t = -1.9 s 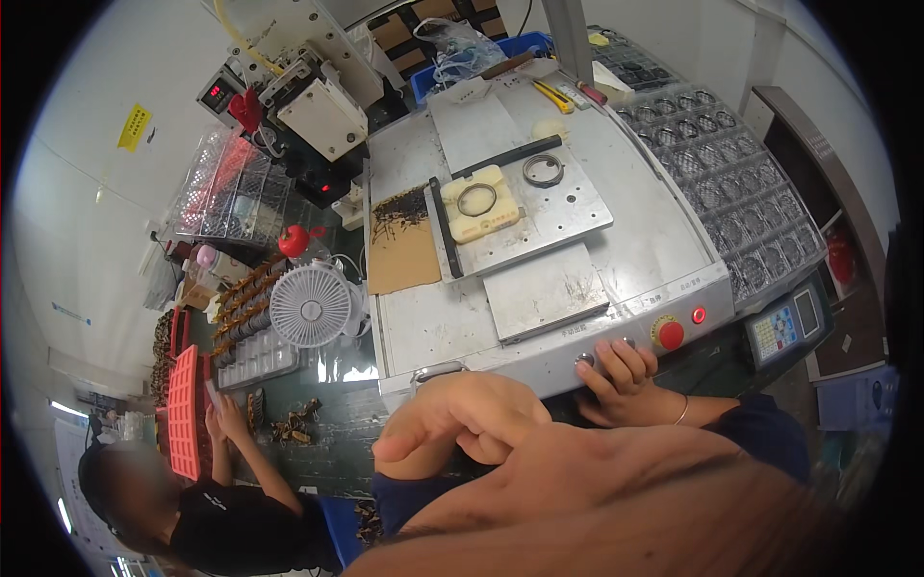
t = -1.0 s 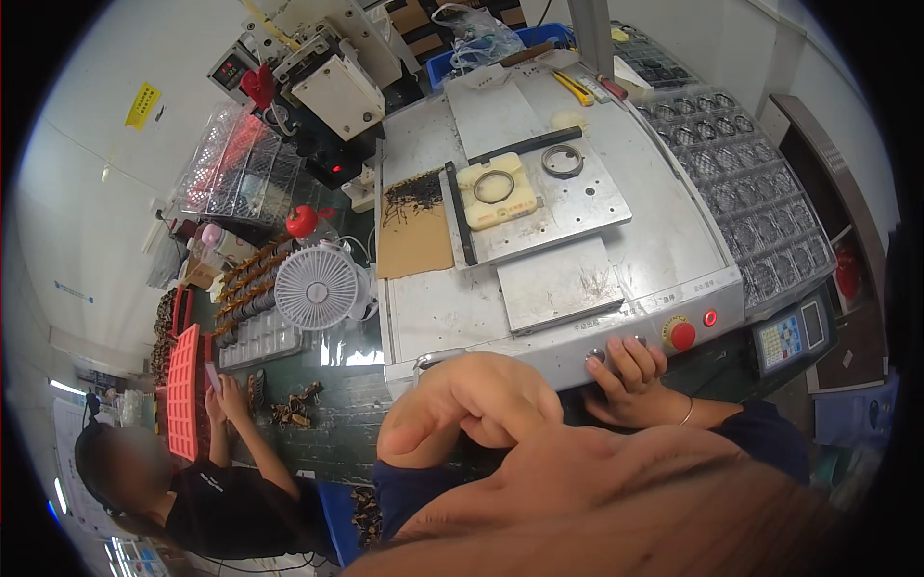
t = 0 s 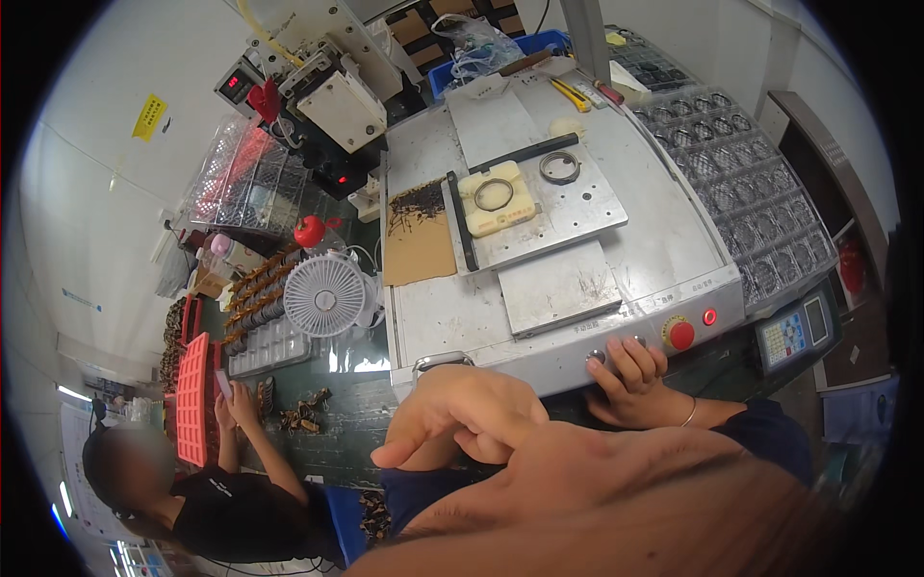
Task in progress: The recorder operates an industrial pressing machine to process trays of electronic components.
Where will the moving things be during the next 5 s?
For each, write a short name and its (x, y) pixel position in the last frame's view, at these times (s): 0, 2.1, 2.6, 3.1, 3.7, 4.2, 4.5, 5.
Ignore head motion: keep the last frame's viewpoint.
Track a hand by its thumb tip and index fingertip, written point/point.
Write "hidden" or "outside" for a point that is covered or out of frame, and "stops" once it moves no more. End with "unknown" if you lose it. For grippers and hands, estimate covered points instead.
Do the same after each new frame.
left hand: (343, 455)/(560, 467) (354, 465)/(557, 473) (355, 464)/(555, 469) (363, 443)/(552, 460) (354, 449)/(547, 480) (363, 445)/(556, 430) (361, 441)/(549, 428) (362, 445)/(548, 427)

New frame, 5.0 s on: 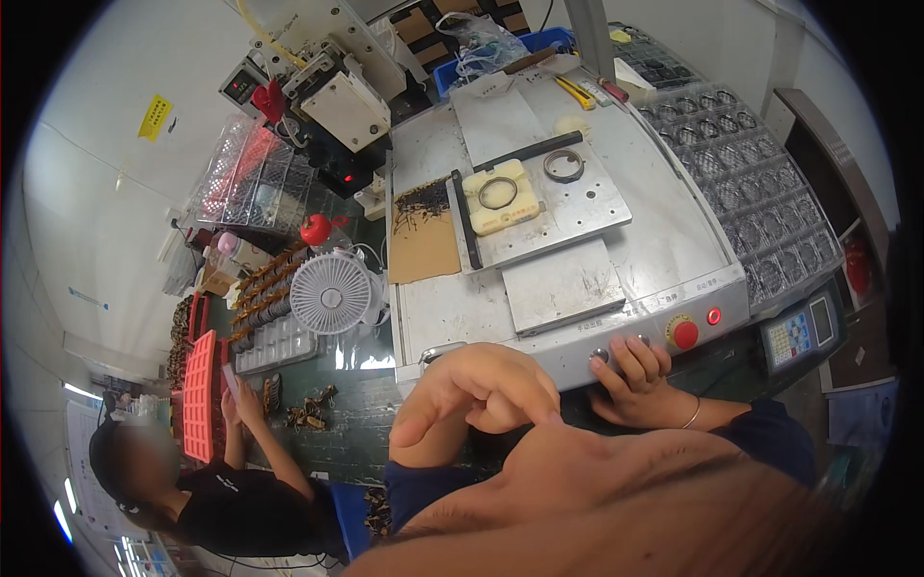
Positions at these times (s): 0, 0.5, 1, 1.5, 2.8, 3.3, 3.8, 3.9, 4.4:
left hand: (364, 441)/(548, 425) (369, 443)/(553, 423) (371, 447)/(553, 424) (367, 441)/(551, 421) (358, 463)/(531, 455) (416, 492)/(483, 475) (432, 508)/(481, 472) stops

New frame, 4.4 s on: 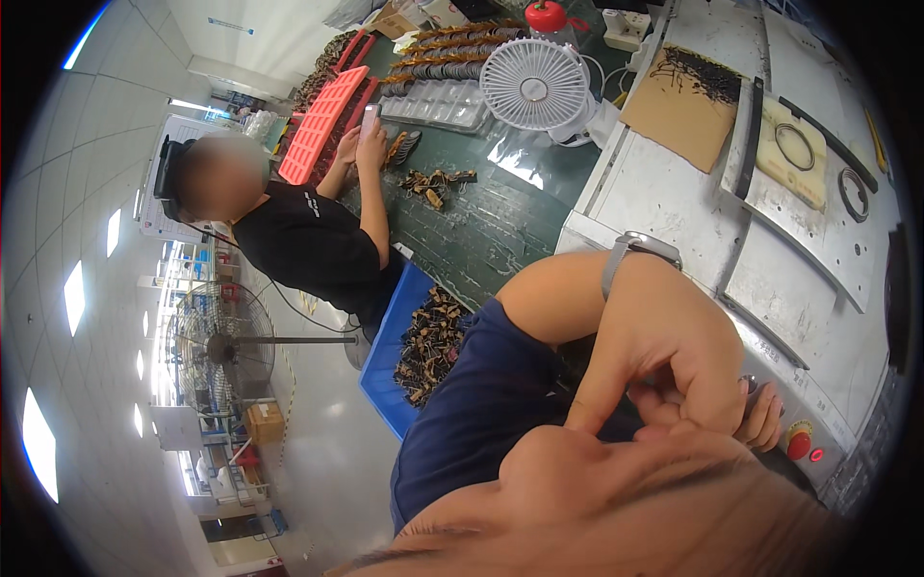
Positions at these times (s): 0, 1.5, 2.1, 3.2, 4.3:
left hand: (529, 447)/(612, 435) (618, 325)/(733, 451) (766, 367)/(815, 346) (766, 378)/(805, 354) unknown
right hand: (708, 389)/(742, 383) (700, 394)/(723, 378) (715, 384)/(739, 370) unknown

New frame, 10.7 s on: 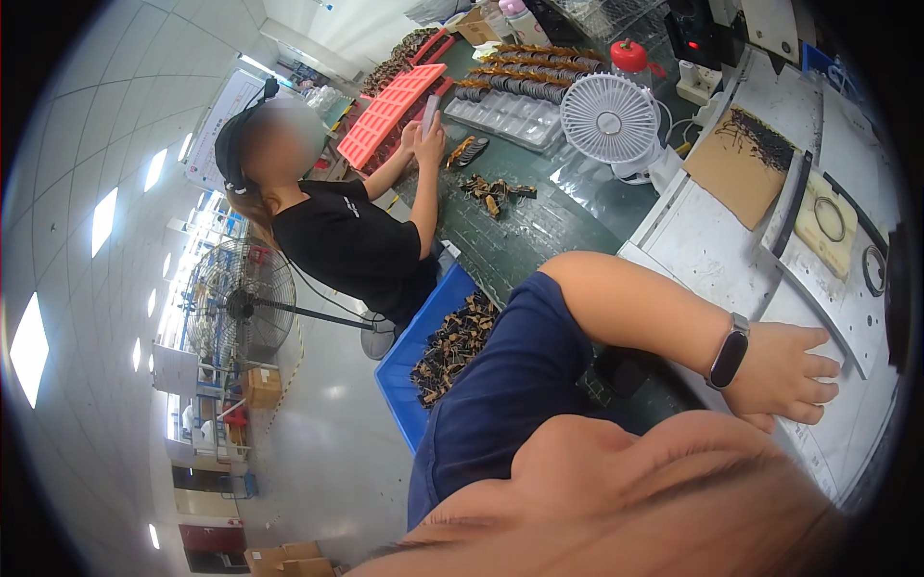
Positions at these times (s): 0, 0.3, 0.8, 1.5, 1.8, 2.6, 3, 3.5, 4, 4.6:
right hand: (717, 434)/(739, 427) (716, 435)/(738, 427) (718, 432)/(737, 426) (721, 433)/(738, 429) (724, 431)/(739, 427) (723, 432)/(740, 428) (723, 434)/(739, 430) (718, 436)/(739, 431) (720, 436)/(742, 430) (732, 415)/(755, 402)

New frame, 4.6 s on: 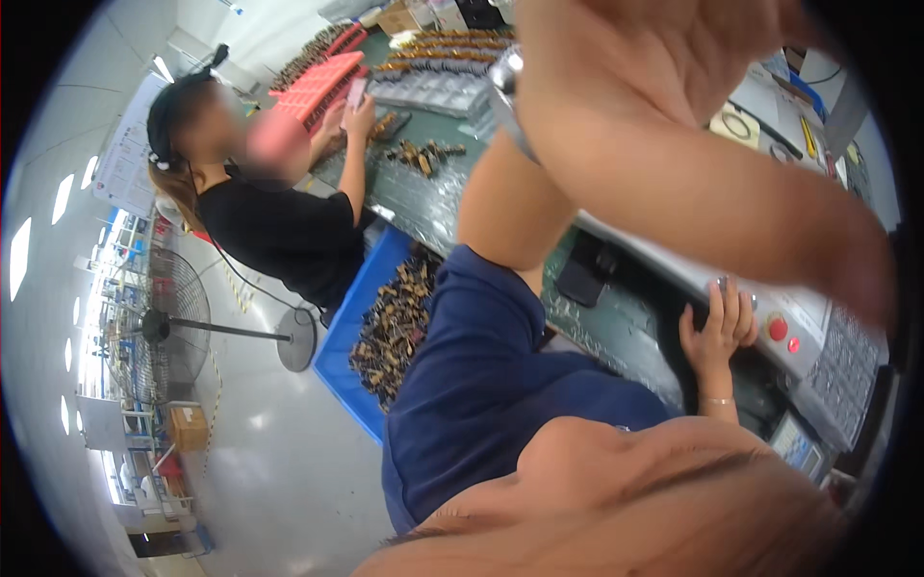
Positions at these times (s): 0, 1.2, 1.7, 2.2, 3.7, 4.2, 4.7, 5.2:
left hand: (778, 210)/(798, 94) (645, 297)/(677, 104) (513, 445)/(549, 333) (298, 540)/(255, 551) (447, 571)/(447, 560) outside outside (519, 553)/(513, 553)

